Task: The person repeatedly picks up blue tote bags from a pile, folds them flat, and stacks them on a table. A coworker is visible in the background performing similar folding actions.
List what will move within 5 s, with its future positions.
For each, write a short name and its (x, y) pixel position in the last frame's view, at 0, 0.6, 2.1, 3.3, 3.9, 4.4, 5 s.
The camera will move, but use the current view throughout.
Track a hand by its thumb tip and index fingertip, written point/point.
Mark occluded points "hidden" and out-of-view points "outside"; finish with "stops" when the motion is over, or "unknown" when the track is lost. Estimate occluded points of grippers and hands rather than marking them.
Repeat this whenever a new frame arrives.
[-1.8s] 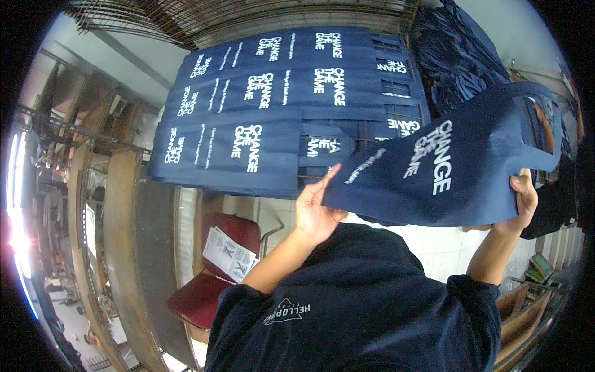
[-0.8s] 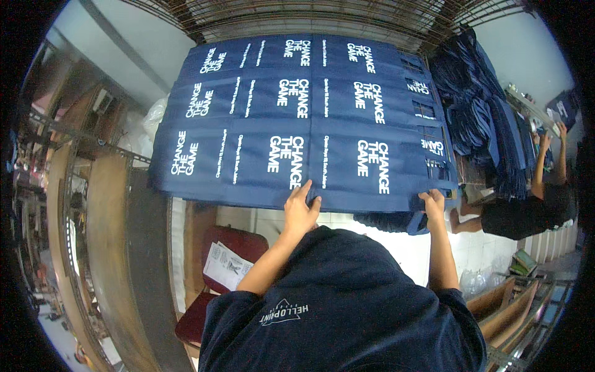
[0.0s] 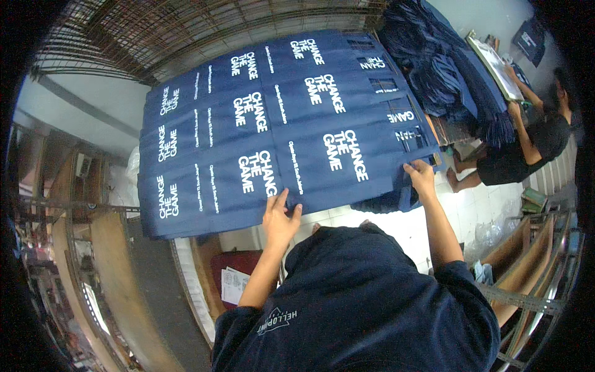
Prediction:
navy printed tote bag: (342, 160) (363, 156) stops
navy printed tote bag: hidden hidden hidden (505, 105) (473, 88) (425, 59) (365, 59)
left hand: (298, 207)/(285, 191) (315, 214)/(301, 203) (344, 244)/(333, 243) (479, 125)/(469, 118) (456, 65)/(447, 42) (403, 78)/(378, 47) (355, 230)/(332, 221)
right hand: (405, 167)/(409, 166) (454, 137)/(455, 137) (491, 123)/(479, 119) (496, 106)/(498, 102) (482, 119)/(471, 106) (448, 83)/(443, 65) (394, 72)/(389, 62)

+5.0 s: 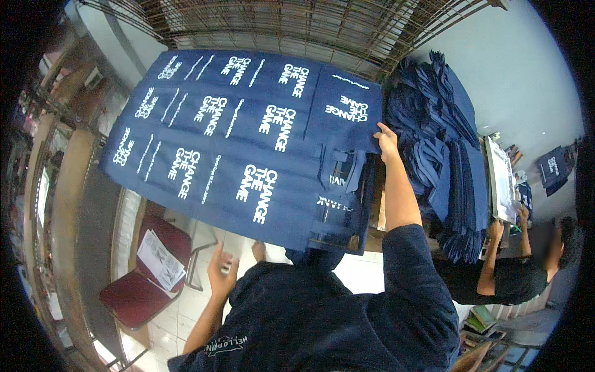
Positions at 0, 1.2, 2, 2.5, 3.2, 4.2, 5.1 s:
navy printed tote bag: hidden hidden hidden hidden (491, 184) (375, 206) (394, 190)
left hand: (237, 260)/(222, 240) (235, 272)/(227, 262) (249, 261)/(242, 253) (252, 265)/(246, 258) (239, 262)/(234, 261) (352, 223)/(348, 183) (326, 236)/(339, 208)
right hand: (375, 136)/(377, 124) (379, 132)/(389, 125) (352, 280)/(353, 282) (389, 261)/(403, 256) (483, 245)/(471, 223) (352, 245)/(378, 231) (384, 261)/(392, 255)

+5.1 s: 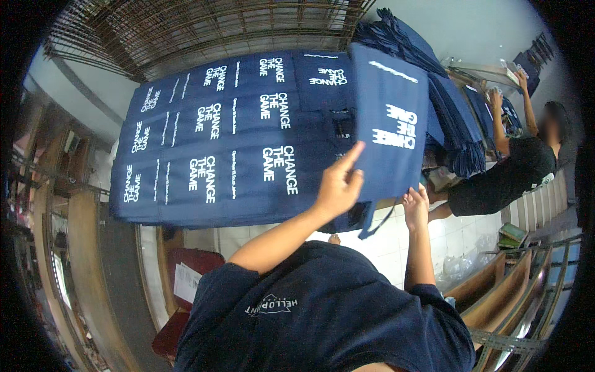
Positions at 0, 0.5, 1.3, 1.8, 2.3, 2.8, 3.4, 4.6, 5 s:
navy printed tote bag: (392, 128) (346, 137) stops
navy printed tote bag: hidden hidden hidden hidden hidden hidden hidden (471, 135) (484, 140)
wire drying rack shelf: hidden hidden hidden hidden hidden hidden hidden (252, 104) (243, 127)
left hand: (359, 174)/(360, 145) (319, 164)/(317, 154) (317, 166)/(315, 155) (314, 165)/(313, 154) (312, 166)/(310, 155) (312, 168)/(309, 156) (302, 131)/(288, 115) (269, 127)/(275, 122) (301, 186)/(309, 187)
right hand: (411, 189)/(415, 182) (388, 176)/(392, 168) (389, 175)/(391, 167) (386, 174)/(389, 166) (385, 174)/(387, 167) (385, 175)/(387, 168) (436, 163)/(430, 161) (505, 162)/(503, 157) (514, 147)/(512, 140)

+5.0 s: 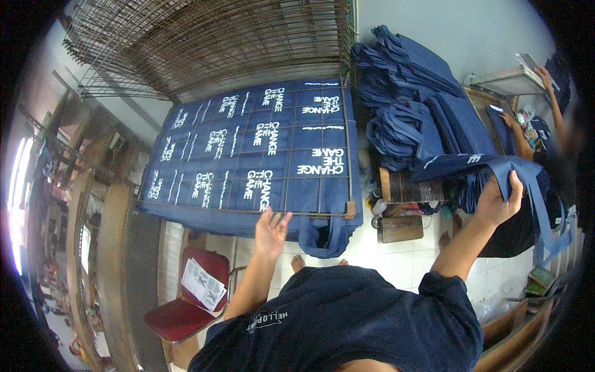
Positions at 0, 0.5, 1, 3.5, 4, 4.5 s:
navy printed tote bag: (474, 169) (479, 149) (434, 192) (174, 129) (175, 128) (178, 116)
wire drying rack shelf: hidden (227, 109) (201, 49) hidden hidden (150, 70)
left hand: (264, 206)/(278, 208) (195, 94)/(189, 125) (217, 27)/(172, 4) unknown
right hand: (516, 176)/(514, 166) (539, 192)/(544, 176) (504, 166)/(495, 138) (197, 131)/(201, 127) (195, 139)/(200, 134) (200, 117)/(200, 115)

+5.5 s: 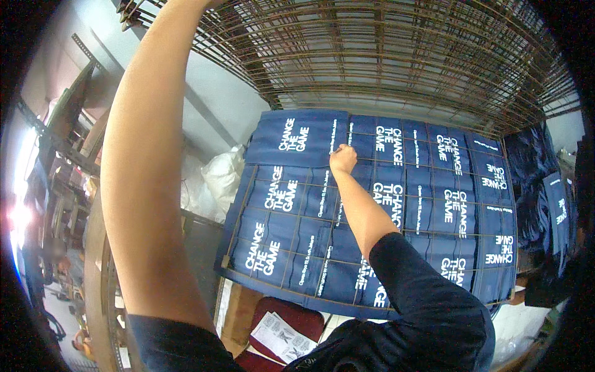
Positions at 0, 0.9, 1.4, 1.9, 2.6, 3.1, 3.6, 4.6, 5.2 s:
navy printed tote bag: (558, 209) (558, 209) (558, 209) (561, 205) (572, 246) (417, 163) (393, 138) (385, 141) (386, 139)
wire drying rack shelf: (390, 56) hidden hidden (498, 122) (470, 87) (425, 35) (423, 41) (421, 52) (430, 36)
right hand: (340, 149)/(341, 147) (474, 161)/(479, 156) (552, 245)/(545, 253) (557, 238)/(557, 234) unknown

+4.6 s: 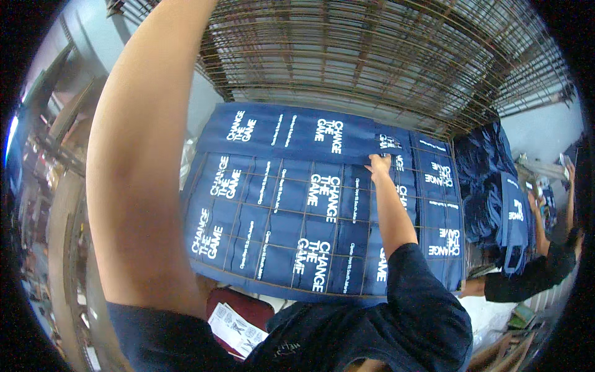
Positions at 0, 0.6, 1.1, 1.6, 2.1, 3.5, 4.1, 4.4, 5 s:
navy printed tote bag: (515, 212) (515, 212) (513, 214) (517, 213) (537, 227) (394, 146) (392, 148) (391, 146) (387, 144)
wire drying rack shelf: (353, 51) (377, 40) (388, 35) (425, 59) (425, 82) hidden (418, 70) (422, 66) (415, 58)
right hand: (370, 154)/(384, 150) (420, 167)/(434, 166) (500, 241)/(494, 247) (511, 235)/(509, 235) (545, 196)/(544, 173) (426, 164)/(427, 162) (427, 162)/(443, 158) (427, 162)/(441, 161) (483, 188)/(480, 194)

